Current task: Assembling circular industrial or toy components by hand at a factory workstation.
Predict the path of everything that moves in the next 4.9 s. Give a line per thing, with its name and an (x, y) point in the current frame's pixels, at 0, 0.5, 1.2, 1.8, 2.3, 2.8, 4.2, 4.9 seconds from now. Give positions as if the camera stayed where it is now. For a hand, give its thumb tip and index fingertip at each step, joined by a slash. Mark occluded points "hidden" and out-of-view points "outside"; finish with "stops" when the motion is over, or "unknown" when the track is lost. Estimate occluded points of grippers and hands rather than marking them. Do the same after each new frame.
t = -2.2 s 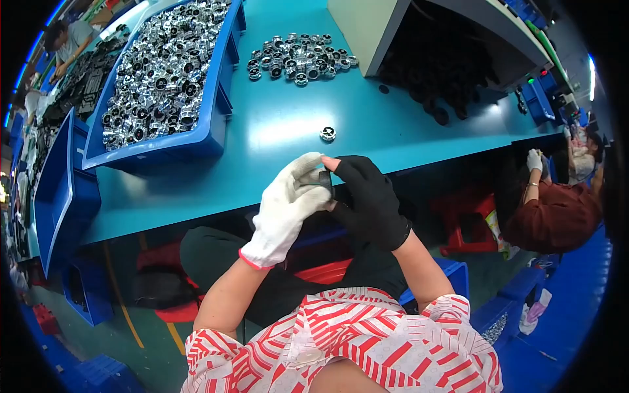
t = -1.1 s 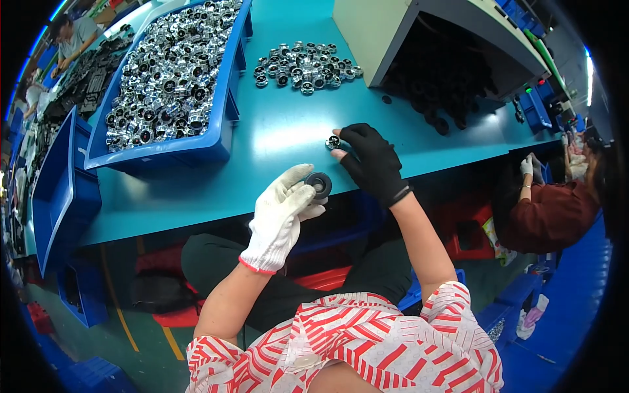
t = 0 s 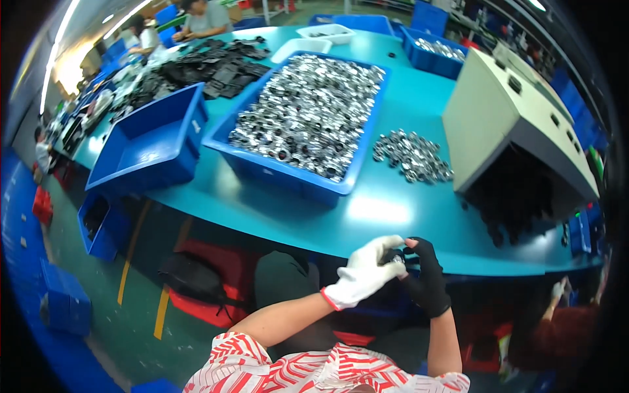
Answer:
black rubber toy tire: (393, 259) (399, 258) (406, 256) (412, 258) (408, 259) (398, 242) (402, 257) (396, 262)
chrome toy wheel hub: (401, 257) (405, 257) hidden hidden hidden (402, 243) (403, 258) (399, 264)
left hand: (402, 266)/(403, 243) (409, 265)/(411, 243) (412, 265)/(415, 240) (415, 265)/(416, 253) (411, 265)/(410, 249) (391, 242)/(396, 234) (404, 259)/(404, 244) (402, 269)/(401, 239)
right hand: (399, 267)/(410, 239) (404, 269)/(410, 248) (413, 262)/(413, 254) (412, 262)/(423, 258) (407, 264)/(413, 255) (396, 255)/(404, 232) (398, 271)/(413, 247) (392, 276)/(402, 254)

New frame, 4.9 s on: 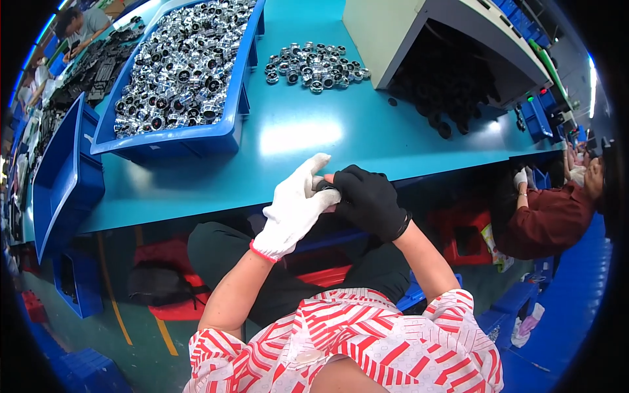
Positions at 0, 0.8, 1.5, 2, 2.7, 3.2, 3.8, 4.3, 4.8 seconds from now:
black rubber toy tire: (327, 189) (330, 194) (331, 187) (334, 185) (350, 171) (342, 183) (348, 191) hidden hidden
chrome toy wheel hub: (330, 191) (331, 190) (333, 189) (335, 186) (353, 172) (342, 182) (349, 191) hidden hidden
left hand: (337, 194)/(326, 160) (340, 202)/(330, 163) (339, 191)/(330, 161) (342, 192)/(331, 160) (336, 188)/(323, 154) (350, 203)/(340, 160) (293, 156)/(294, 137) (306, 157)/(300, 141) (305, 161)/(305, 144)
right hand: (329, 205)/(330, 177) (337, 204)/(332, 181) (332, 202)/(337, 174) (329, 199)/(337, 165) (348, 185)/(344, 157) (362, 174)/(332, 180) (369, 179)/(333, 184) (339, 215)/(346, 210) (430, 123)/(438, 112)

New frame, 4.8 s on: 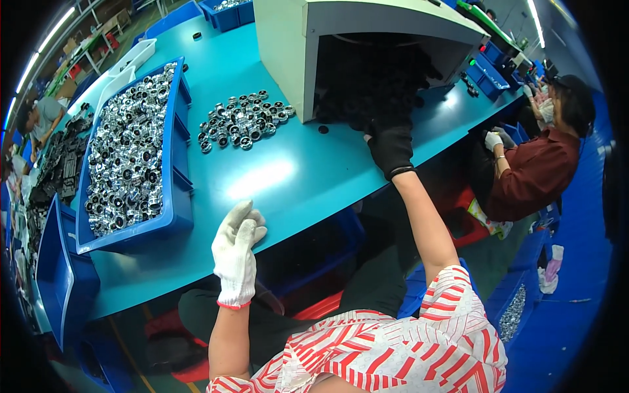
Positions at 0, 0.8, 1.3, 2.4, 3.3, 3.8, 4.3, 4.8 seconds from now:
black rubber toy tire: (371, 129) (278, 223) (255, 218) (262, 217) (287, 234) (294, 243) (259, 236) (263, 243)
chrome toy wheel hub: hidden hidden hidden (274, 174) (278, 178) (275, 177) (266, 182) (280, 224)
left hand: (250, 221)/(248, 204) (284, 243)/(258, 210) (248, 216)/(252, 202) (259, 214)/(262, 199) (277, 235)/(283, 213) (282, 242)/(290, 219) (256, 239)/(263, 224) (252, 244)/(257, 228)
right hand: (371, 135)/(375, 121) (292, 218)/(281, 220) (264, 156)/(261, 145) (283, 175)/(276, 166) (287, 180)/(277, 167) (286, 178)/(276, 166) (277, 186)/(269, 173) (286, 234)/(278, 214)

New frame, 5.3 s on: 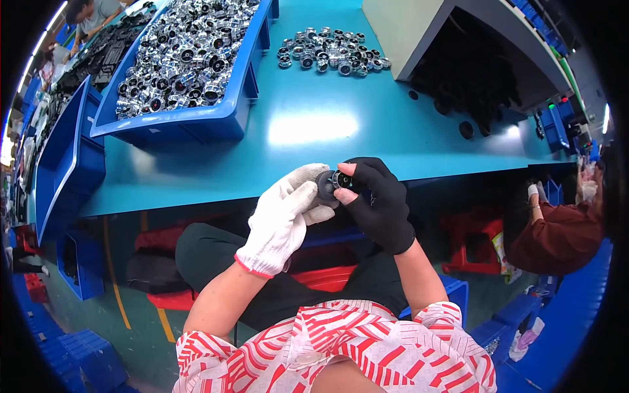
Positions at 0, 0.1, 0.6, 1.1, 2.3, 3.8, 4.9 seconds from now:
black rubber toy tire: (327, 188) (328, 188) (330, 186) (322, 198) hidden (341, 205) (342, 209)
chrome toy wheel hub: (341, 180) (341, 182) (343, 185) (329, 215) (327, 233) (351, 209) hidden
left hand: (312, 180)/(324, 169) (313, 180)/(325, 170) (318, 184)/(327, 170) (326, 187)/(336, 169) unknown
right hand: (343, 193)/(344, 166) (342, 195)/(344, 169) (342, 198)/(347, 173) (332, 226)/(332, 203) (333, 240)/(329, 226) (350, 221)/(355, 199) (347, 214)/(348, 192)

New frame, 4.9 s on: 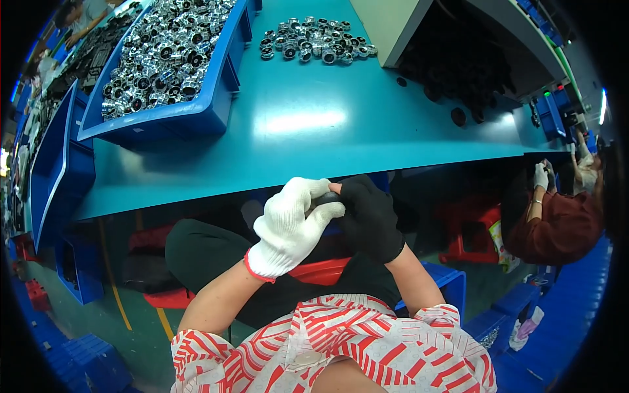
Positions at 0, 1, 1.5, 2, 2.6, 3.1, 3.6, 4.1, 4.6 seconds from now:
black rubber toy tire: (327, 200) (324, 191) (325, 192) (337, 188) (331, 196) (329, 209) (340, 206) (333, 219) (335, 217)
chrome toy wheel hub: hidden hidden hidden (338, 188) (332, 198) (337, 203) (341, 207) (333, 220) (335, 218)
left hand: (340, 208)/(330, 188) (333, 195)/(327, 174) (330, 197)/(327, 170) (334, 193)/(332, 167) (334, 202)/(333, 170) (342, 213)/(336, 174) (343, 215)/(338, 173) (343, 224)/(337, 187) (343, 225)/(339, 191)
right hand: (333, 206)/(333, 183) (339, 202)/(341, 174) (331, 204)/(337, 182) (336, 207)/(342, 173) (329, 212)/(337, 181) (331, 220)/(331, 192) (338, 218)/(341, 191) (332, 233)/(335, 201) (331, 231)/(332, 201)

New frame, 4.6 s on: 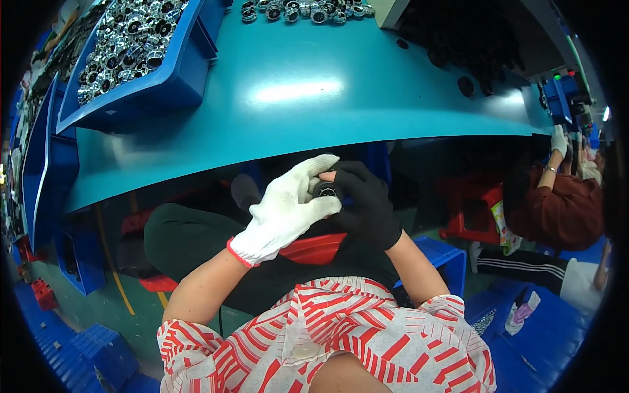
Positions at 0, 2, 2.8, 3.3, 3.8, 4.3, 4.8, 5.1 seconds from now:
black rubber toy tire: (327, 194) (344, 230) (348, 216) (340, 206) (337, 204) (338, 183) hidden hidden
chrome toy wheel hub: (327, 195) (344, 231) (349, 216) (344, 207) (337, 204) (338, 182) hidden hidden
black rubber toy tire: (466, 86) (466, 86) (466, 86) (466, 86) (466, 86) (466, 86) (458, 84) (428, 127)
left hand: (336, 203)/(333, 163) (353, 233)/(344, 203) (343, 214)/(346, 197) (331, 194)/(333, 187) (325, 198)/(332, 189) (305, 192)/(313, 183) (312, 190)/(321, 184) (342, 195)/(339, 177)
right hand: (324, 208)/(324, 175) (345, 241)/(351, 220) (344, 232)/(350, 202) (346, 223)/(354, 195) (344, 220)/(348, 192) (340, 204)/(349, 175) (459, 93)/(464, 84) (432, 133)/(433, 131)

